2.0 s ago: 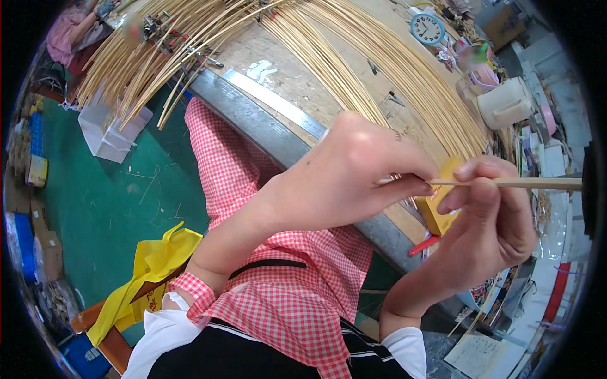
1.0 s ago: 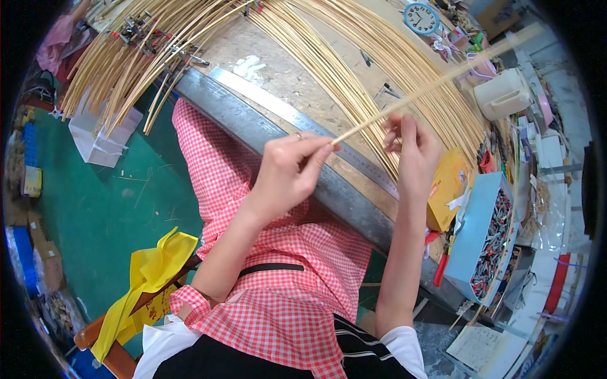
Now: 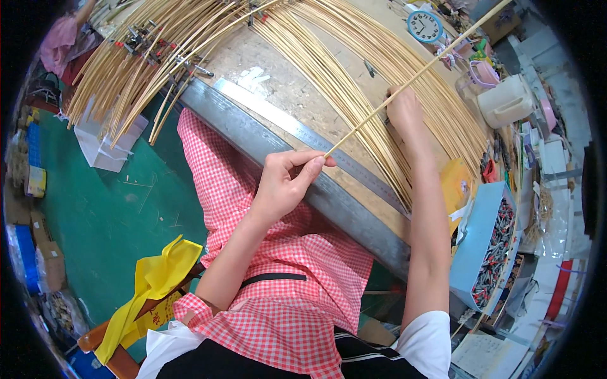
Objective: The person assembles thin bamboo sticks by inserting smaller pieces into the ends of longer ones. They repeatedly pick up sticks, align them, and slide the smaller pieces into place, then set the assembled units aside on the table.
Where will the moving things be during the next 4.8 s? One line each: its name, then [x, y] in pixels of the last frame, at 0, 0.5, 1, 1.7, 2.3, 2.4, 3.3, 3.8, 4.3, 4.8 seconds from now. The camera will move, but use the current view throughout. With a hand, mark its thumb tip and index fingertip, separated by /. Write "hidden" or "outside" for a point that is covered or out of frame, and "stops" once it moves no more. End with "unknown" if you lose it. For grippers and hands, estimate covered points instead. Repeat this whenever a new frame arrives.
bundle of thin bamboo sticks: [408, 83] [417, 94] [446, 142] [447, 160] [435, 203] [430, 204] [379, 212] [389, 210] [338, 155] [339, 167]
small metal spring clip: [374, 142] [354, 184] [373, 197] [371, 197] [328, 204] [322, 204] [248, 220] [241, 220] [201, 204] [205, 207]
small metal spring clip: [370, 69] [370, 69] [370, 69] [370, 69] [370, 69] [370, 69] [370, 69] [370, 69] [368, 68] [357, 132]
left hand: [322, 159]/[328, 161] [329, 167]/[336, 166] [345, 188]/[351, 185] [352, 196]/[358, 189] [318, 178]/[327, 171] [314, 168]/[323, 158] [343, 216]/[347, 209] [352, 213]/[355, 213] [311, 163]/[313, 161] [327, 171]/[326, 166]
right hand: [387, 99]/[392, 97] [361, 190]/[363, 174] [374, 207]/[375, 195] [374, 205]/[374, 195] [402, 199]/[400, 189] [390, 199]/[389, 190] [418, 210]/[410, 203] [371, 213]/[370, 204] [370, 70]/[376, 72] [363, 145]/[359, 127]

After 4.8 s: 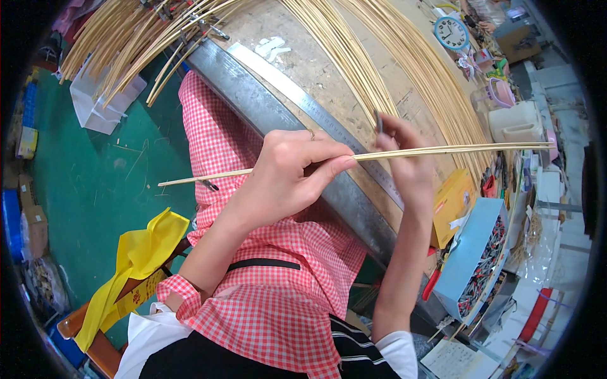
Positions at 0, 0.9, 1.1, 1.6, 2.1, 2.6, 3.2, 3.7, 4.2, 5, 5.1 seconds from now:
bundle of thin bamboo sticks: [360, 157] [373, 181] [374, 184] [375, 191] [373, 206] [374, 210] [369, 207] [364, 217] [386, 233] [375, 175] [373, 173]
small metal spring clip: [210, 185] [231, 190] [233, 189] [236, 186] [234, 188] [227, 195] [207, 208] [208, 212] hidden hidden hidden
small metal spring clip: [378, 123] [370, 193] [371, 195] [369, 199] [371, 207] [347, 221] hidden hidden hidden hidden hidden
left hand: [346, 159]/[347, 153] [358, 183]/[360, 176] unknown
right hand: [381, 137]/[379, 119] [366, 202]/[369, 182] [368, 203]/[371, 185] [366, 208]/[368, 191] [413, 214]/[416, 200] [396, 213]/[395, 205] [382, 217]/[381, 210] [409, 218]/[406, 208] [381, 234]/[384, 226] [480, 258]/[490, 256] [476, 251]/[486, 249]

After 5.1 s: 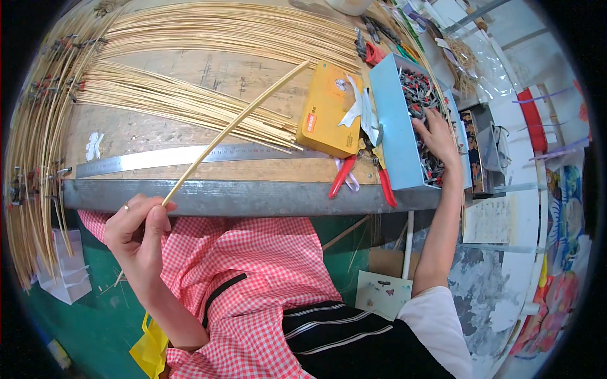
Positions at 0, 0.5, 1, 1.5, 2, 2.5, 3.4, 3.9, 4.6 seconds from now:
bundle of thin bamboo sticks: [190, 172] [183, 169] [189, 172] [187, 171] [188, 168] [180, 165] [144, 174] [151, 178] [158, 200]
handful of metal spring clips: hidden hidden [419, 124] [420, 128] [421, 128] [431, 120] [272, 68] [248, 82] [248, 82]
small dark spring clip: hidden hidden hidden hidden hidden hidden hidden [293, 69] [230, 182]
left hand: [162, 203]/[167, 203] [156, 202]/[163, 205] [161, 202]/[167, 202] [161, 200]/[167, 201] [162, 198]/[167, 198] [155, 198]/[161, 199] [129, 200]/[135, 197] [138, 195]/[142, 192] [166, 186]/[166, 182]
right hand: [415, 121]/[426, 110] [414, 127]/[419, 106] [410, 131]/[412, 111] [411, 134]/[413, 117] [411, 131]/[415, 117] [424, 122]/[429, 109] [258, 56]/[261, 55] [286, 53]/[280, 48] [235, 179]/[230, 171]

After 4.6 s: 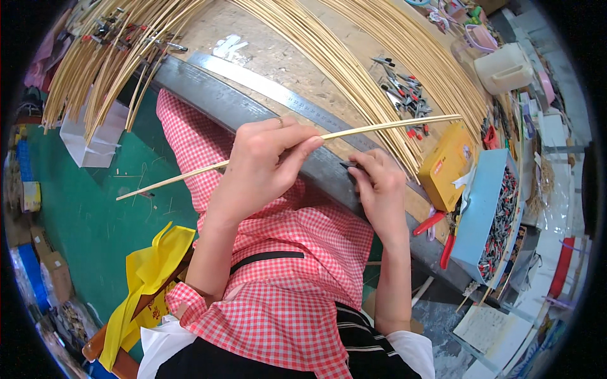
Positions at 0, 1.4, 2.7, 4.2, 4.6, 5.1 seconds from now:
bundle of thin bamboo sticks: [294, 145] [307, 160] [313, 127] [172, 29] stops
small metal spring clip: [146, 194] [156, 188] [213, 130] [172, 48] stops
small dark spring clip: [350, 171] [361, 157] hidden hidden hidden hidden
left hand: [313, 139]/[315, 136] [329, 157]/[329, 151] [149, 113]/[150, 98] [226, 96]/[232, 71] [259, 110]/[268, 93] [265, 114]/[273, 101]
right hand: [356, 171]/[357, 161] [357, 165]/[348, 162] [501, 210]/[498, 202] [402, 132]/[403, 129] [412, 139]/[414, 138] [423, 115]/[424, 112]

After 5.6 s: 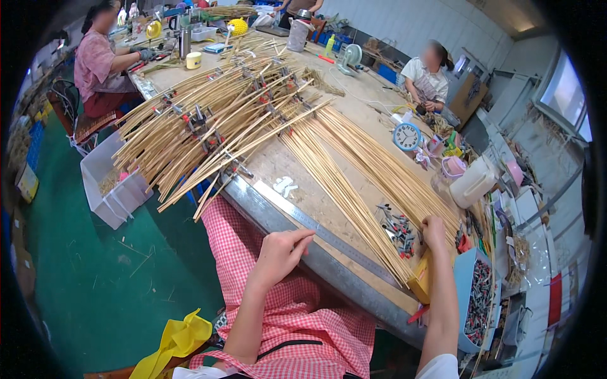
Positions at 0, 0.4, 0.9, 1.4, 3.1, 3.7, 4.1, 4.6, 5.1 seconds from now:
pair of thin bamboo sticks: hidden hidden [393, 169] [290, 185] [293, 209] [299, 226] [301, 229] [309, 230] [291, 221]
single thin bamboo stick: hidden hidden hidden hidden hidden hidden hidden [361, 221] [299, 220]
left hand: [308, 240]/[312, 232] [312, 244]/[317, 235] [323, 247]/[329, 239] [317, 240]/[320, 228] [312, 237]/[316, 234] [308, 240]/[312, 238] [307, 238]/[313, 238] [316, 241]/[320, 239] [300, 230]/[305, 229]
right hand: [424, 224]/[425, 223] [444, 214]/[445, 213] [437, 279]/[438, 282] [357, 299]/[356, 302] [355, 304]/[355, 301] [385, 259]/[384, 259] [408, 278]/[409, 275] [430, 303]/[431, 298] [379, 301]/[380, 294]

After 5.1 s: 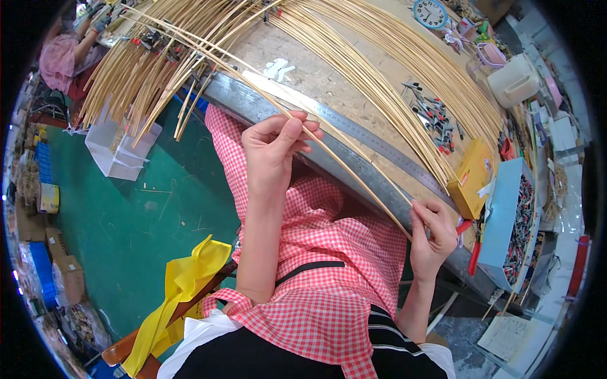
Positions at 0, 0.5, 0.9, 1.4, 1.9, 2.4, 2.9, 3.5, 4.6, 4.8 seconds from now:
pair of thin bamboo sticks: [280, 108] [279, 105] [292, 100] [405, 185] [515, 163] [497, 147] [450, 111] [440, 105] [454, 154] [455, 157]
single thin bamboo stick: [299, 106] [280, 105] [292, 100] [405, 185] [515, 163] [497, 147] [450, 111] [440, 105] [454, 154] [455, 157]
small grey spring clip: hidden hidden hidden hidden hidden hidden hidden [457, 135] [443, 202] [442, 204]
left hand: [294, 119]/[303, 116] [297, 121]/[306, 116] [318, 127]/[325, 123] [353, 151]/[359, 133] [431, 182]/[439, 171] [399, 184]/[406, 175] [375, 150]/[382, 137] [368, 147]/[371, 136] [384, 172]/[397, 160] [387, 174]/[398, 162]
right hand: [414, 213]/[414, 204] [393, 225]/[395, 214] [378, 216]/[381, 210] [400, 193]/[402, 192] [468, 166]/[472, 161] [427, 170]/[431, 171] [422, 135]/[412, 139] [460, 142]/[468, 139] [455, 160]/[444, 162] [452, 161]/[443, 166]

